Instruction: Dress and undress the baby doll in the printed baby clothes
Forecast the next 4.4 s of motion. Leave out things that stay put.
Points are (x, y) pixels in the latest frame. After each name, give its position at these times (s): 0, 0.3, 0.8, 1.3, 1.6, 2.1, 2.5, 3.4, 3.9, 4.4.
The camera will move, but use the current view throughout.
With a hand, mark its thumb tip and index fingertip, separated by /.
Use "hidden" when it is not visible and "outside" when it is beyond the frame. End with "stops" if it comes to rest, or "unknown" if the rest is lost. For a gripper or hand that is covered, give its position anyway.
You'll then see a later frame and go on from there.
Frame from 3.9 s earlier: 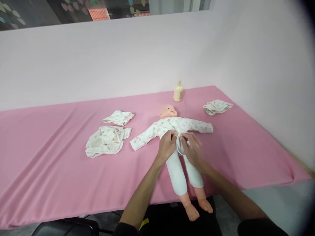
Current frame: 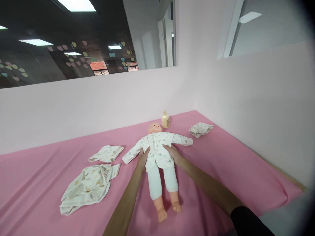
leaf-print baby pants: (200, 129) (200, 129) (201, 129) (176, 153) (169, 204) (145, 213) outside (166, 211) (163, 214) (153, 210)
left hand: (152, 147)/(149, 143) (151, 146)/(149, 144) (148, 152)/(145, 149) (174, 165)/(163, 145) (175, 204)/(175, 185) (116, 193)/(123, 172) (116, 205)/(125, 170) outside/(171, 234) (172, 230)/(173, 208) (146, 207)/(150, 191)
right hand: (164, 145)/(162, 145) (164, 145)/(163, 147) (197, 134)/(196, 130) (182, 143)/(186, 146) (176, 189)/(182, 196) (199, 171)/(197, 152) (203, 155)/(195, 149) (187, 214)/(170, 215) (169, 188)/(173, 196) (156, 228)/(149, 207)

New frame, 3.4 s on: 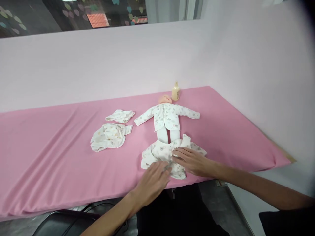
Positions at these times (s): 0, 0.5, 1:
leaf-print baby pants: (170, 156) (168, 155) (160, 145)
left hand: (166, 179)/(172, 169) (174, 167)/(176, 155) (157, 147)/(161, 139)
right hand: (185, 161)/(172, 160) (175, 141)/(177, 147) (165, 159)/(160, 146)

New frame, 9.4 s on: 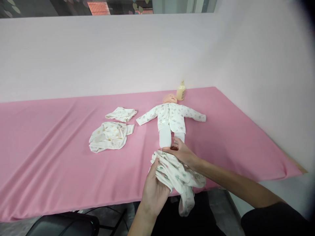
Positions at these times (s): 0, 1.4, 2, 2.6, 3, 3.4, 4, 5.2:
leaf-print baby pants: (178, 176) (178, 176) (177, 173) (178, 164) (175, 164) (177, 164) (179, 167) (177, 168)
left hand: (160, 159)/(165, 151) (158, 153)/(167, 148) (164, 154)/(168, 147) (162, 163)/(166, 158) (160, 161)/(161, 158) (158, 156)/(158, 157) (175, 174)/(176, 157) (161, 154)/(164, 141)

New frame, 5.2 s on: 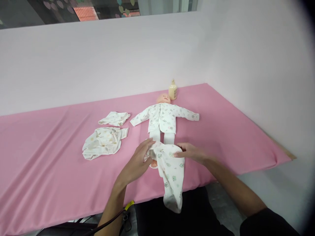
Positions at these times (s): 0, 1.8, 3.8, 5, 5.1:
leaf-print baby pants: (170, 168) (167, 167) (158, 161) (164, 158) (165, 159)
left hand: (153, 156)/(156, 143) (165, 136)/(168, 134) (130, 174)/(136, 162) (150, 163)/(153, 153) (149, 161)/(153, 152)

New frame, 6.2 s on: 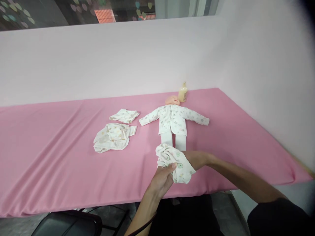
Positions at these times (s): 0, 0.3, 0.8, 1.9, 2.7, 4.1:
leaf-print baby pants: (175, 162) (169, 163) (170, 164) (176, 169) (176, 162) (171, 159)
left hand: (177, 164)/(179, 154) (186, 171)/(181, 160) (175, 166)/(172, 159) (183, 168)/(185, 159) (181, 162)/(178, 151) (181, 153)/(180, 146)
right hand: (180, 174)/(173, 173) (178, 171)/(172, 169) (185, 146)/(184, 148) (183, 145)/(186, 156) (180, 150)/(179, 150) (180, 175)/(169, 155)

